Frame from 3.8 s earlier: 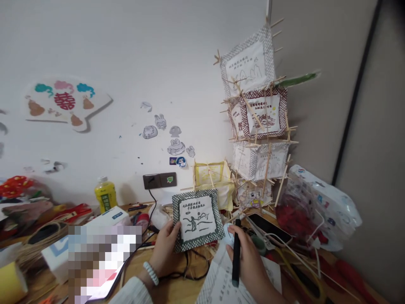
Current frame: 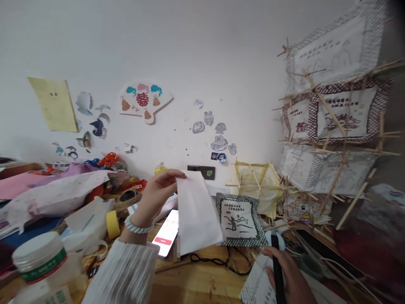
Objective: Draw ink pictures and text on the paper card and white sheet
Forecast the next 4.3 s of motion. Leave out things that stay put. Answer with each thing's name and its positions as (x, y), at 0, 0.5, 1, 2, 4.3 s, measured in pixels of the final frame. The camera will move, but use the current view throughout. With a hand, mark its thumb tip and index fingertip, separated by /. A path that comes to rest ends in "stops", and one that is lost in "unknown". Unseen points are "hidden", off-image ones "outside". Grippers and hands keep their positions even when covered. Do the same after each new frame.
white paper sheet: (197, 215) (210, 242) (239, 266) (245, 294) outside
black brush pen: (278, 270) (282, 279) (305, 286) (303, 286) (257, 285)
left hand: (183, 182)/(183, 176) (210, 191)/(218, 197) (235, 215)/(238, 225) (227, 280)/(227, 262) outside
right hand: (269, 264)/(263, 250) (265, 265)/(257, 252) (273, 269)/(260, 247) (277, 272)/(273, 251) (231, 291)/(231, 301)

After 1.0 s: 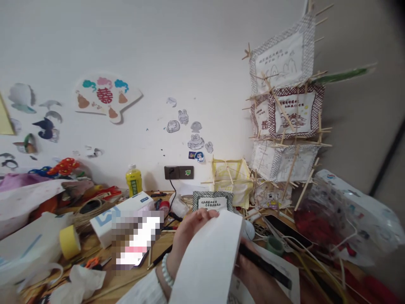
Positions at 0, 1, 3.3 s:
white paper sheet: (208, 260) (217, 285) outside
black brush pen: (265, 265) (266, 265) (227, 274)
left hand: (202, 212)/(207, 221) (199, 276)/(202, 259) outside
right hand: (240, 256)/(230, 238) (245, 258)/(243, 240) (204, 286)/(204, 295)

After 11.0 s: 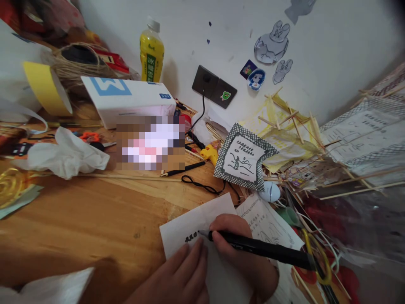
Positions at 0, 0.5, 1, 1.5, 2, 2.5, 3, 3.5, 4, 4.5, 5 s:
black brush pen: (258, 247) (259, 248) (259, 248) (260, 247) (260, 246) (262, 245) (263, 246) (263, 246) (264, 246) (265, 243) (265, 242)
left hand: (207, 291)/(202, 282) (207, 292)/(201, 282) (206, 291)/(200, 283) (207, 289)/(200, 282) (207, 293)/(201, 283) (206, 290)/(207, 275) (207, 291)/(208, 271) stops
right hand: (211, 231)/(210, 243) (212, 231)/(210, 242) (215, 229)/(212, 241) (215, 230)/(212, 241) (215, 230)/(214, 242) (218, 229)/(214, 240) (217, 229)/(215, 240) (218, 228)/(215, 239) (219, 228)/(216, 239) (223, 225)/(219, 236) (223, 225)/(218, 236)

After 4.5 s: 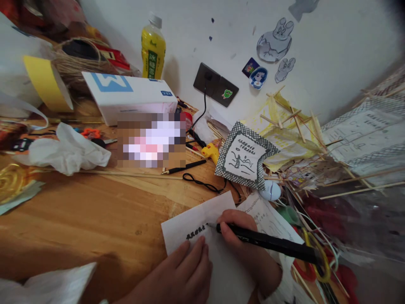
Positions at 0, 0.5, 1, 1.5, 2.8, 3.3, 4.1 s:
black brush pen: (266, 241) (266, 239) (266, 238) (267, 237) (268, 235) (266, 249) (258, 241)
left hand: (209, 283)/(209, 269) (209, 282)/(208, 268) (208, 284)/(209, 268) (207, 284)/(209, 267) (206, 294)/(210, 268) unknown
right hand: (224, 223)/(219, 234) (224, 223)/(219, 234) (224, 223)/(219, 234) (225, 222)/(221, 231) (226, 220)/(223, 230) (230, 216)/(229, 210) (215, 229)/(211, 240)

